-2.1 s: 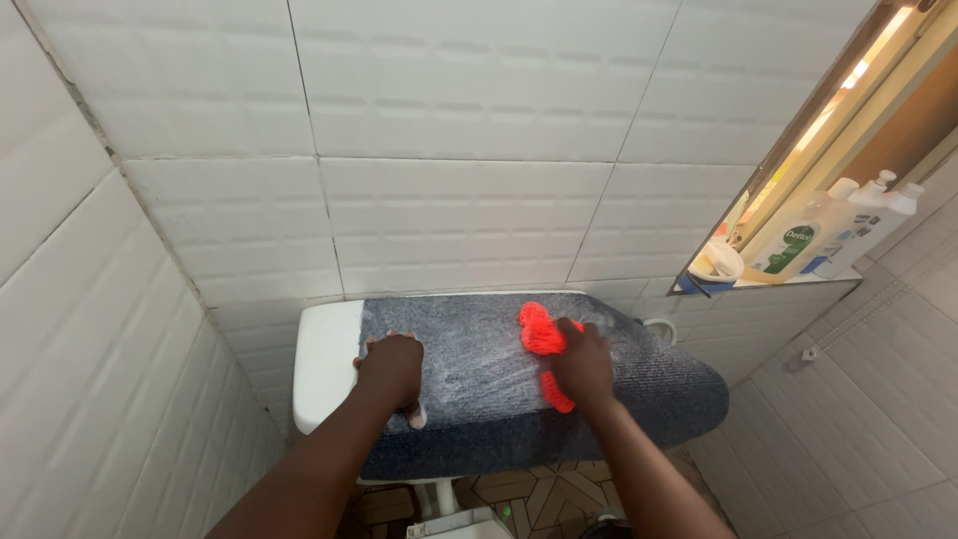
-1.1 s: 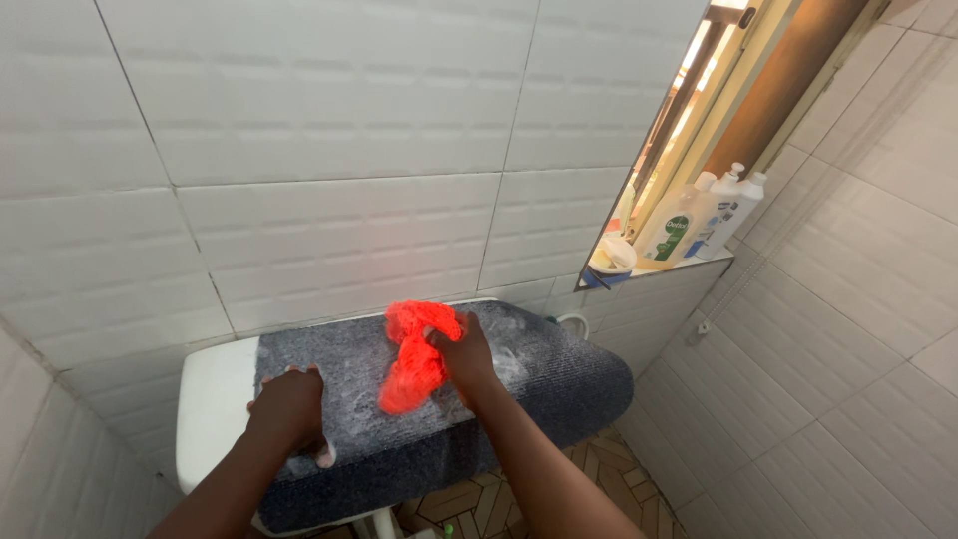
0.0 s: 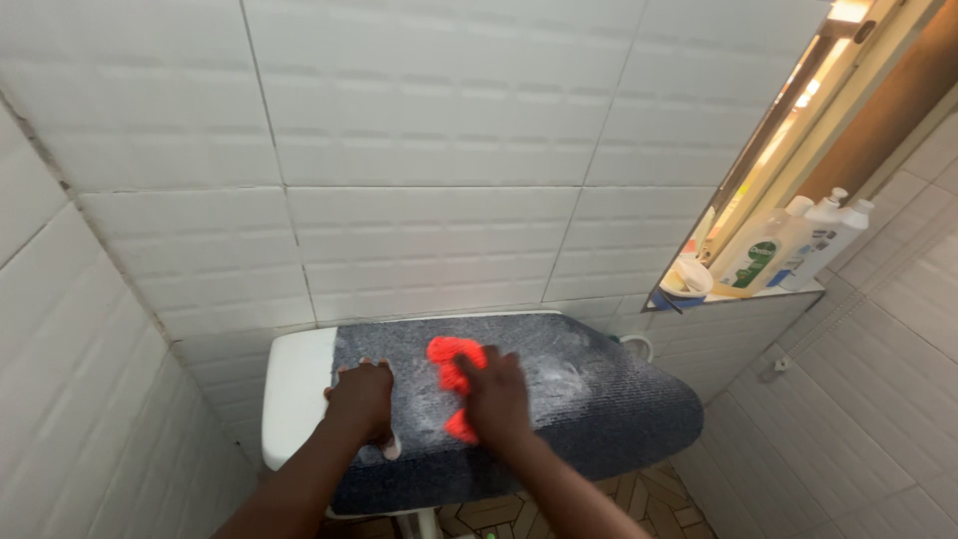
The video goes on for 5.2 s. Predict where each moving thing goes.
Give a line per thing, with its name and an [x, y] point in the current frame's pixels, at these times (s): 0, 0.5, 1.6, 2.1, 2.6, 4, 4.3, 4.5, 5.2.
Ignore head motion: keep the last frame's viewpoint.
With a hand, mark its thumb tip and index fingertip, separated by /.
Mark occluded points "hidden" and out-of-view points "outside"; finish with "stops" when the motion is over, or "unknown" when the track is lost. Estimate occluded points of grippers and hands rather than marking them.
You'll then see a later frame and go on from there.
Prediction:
bright orange-red mesh scrubbing cloth: [457, 374] [436, 357] [427, 386] [427, 386] [428, 385] [411, 382] [421, 401] [355, 376] [407, 424]
left hand: [390, 456]/[381, 363] [386, 451]/[376, 374] [386, 457]/[381, 378] [386, 454]/[377, 369] [420, 446]/[382, 353] [422, 407]/[406, 360] [415, 434]/[413, 384] [359, 392]/[339, 354] [407, 465]/[403, 412]
right hand: [471, 384]/[458, 357] [433, 388]/[425, 354] [457, 365]/[471, 329] [463, 407]/[472, 359] stops

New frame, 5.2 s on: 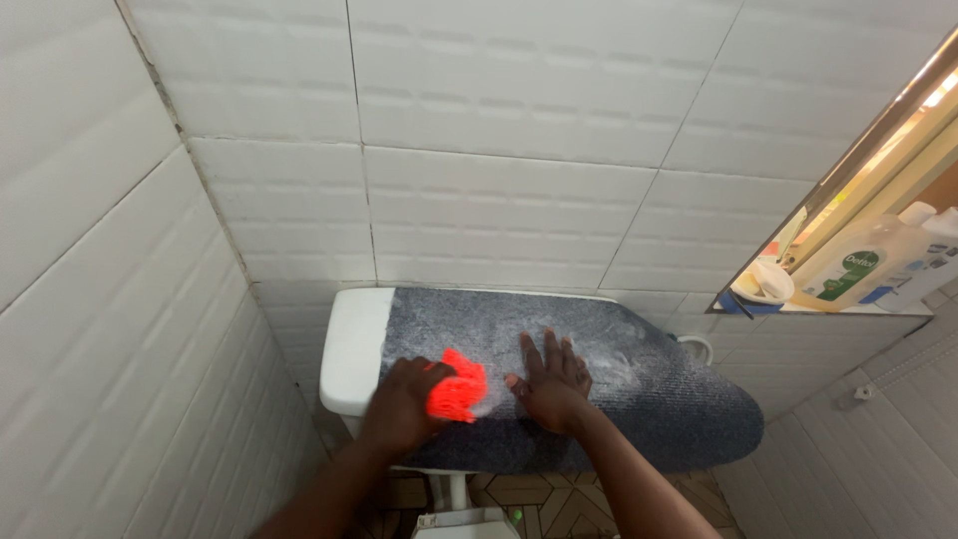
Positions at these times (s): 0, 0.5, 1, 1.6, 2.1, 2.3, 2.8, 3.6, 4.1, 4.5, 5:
bright orange-red mesh scrubbing cloth: [455, 388] [446, 388] [383, 388] [505, 406] [402, 367] [456, 372] [418, 345] [462, 334] [476, 298] [504, 315] [477, 311]
left hand: [452, 426]/[453, 376] [449, 418]/[444, 372] [376, 413]/[378, 370] [507, 429]/[515, 383] [397, 382]/[396, 338] [462, 397]/[462, 357] [420, 354]/[414, 313] [468, 342]/[458, 302] [483, 313]/[460, 279] [505, 323]/[499, 288] [482, 320]/[478, 282]

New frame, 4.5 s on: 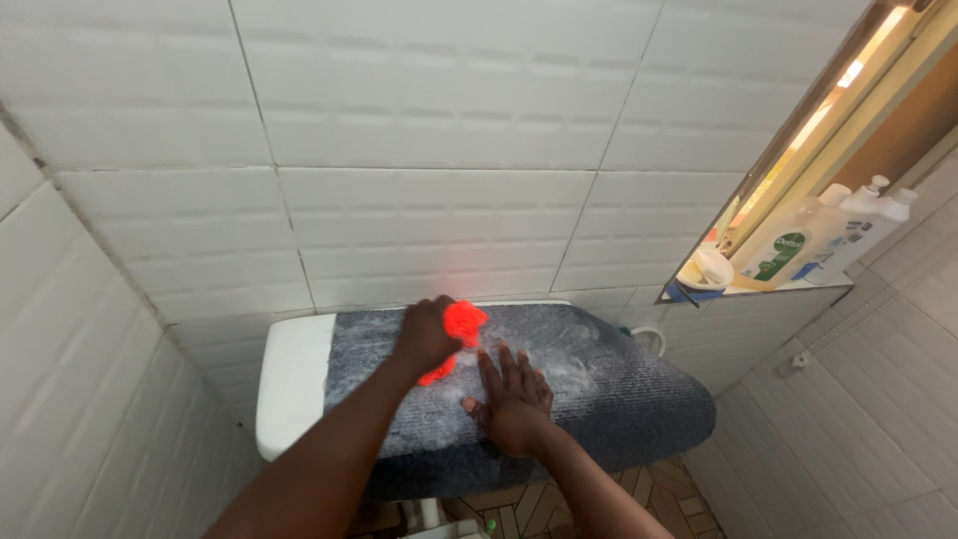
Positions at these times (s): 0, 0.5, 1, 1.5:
bright orange-red mesh scrubbing cloth: [460, 332] [430, 332] [441, 335] [449, 341]
left hand: [461, 343]/[452, 306] [436, 343]/[429, 301] [433, 341]/[442, 307] [436, 345]/[448, 322]
right hand: [467, 401]/[483, 353] [467, 400]/[485, 353] [465, 406]/[484, 353] [516, 342]/[521, 295]

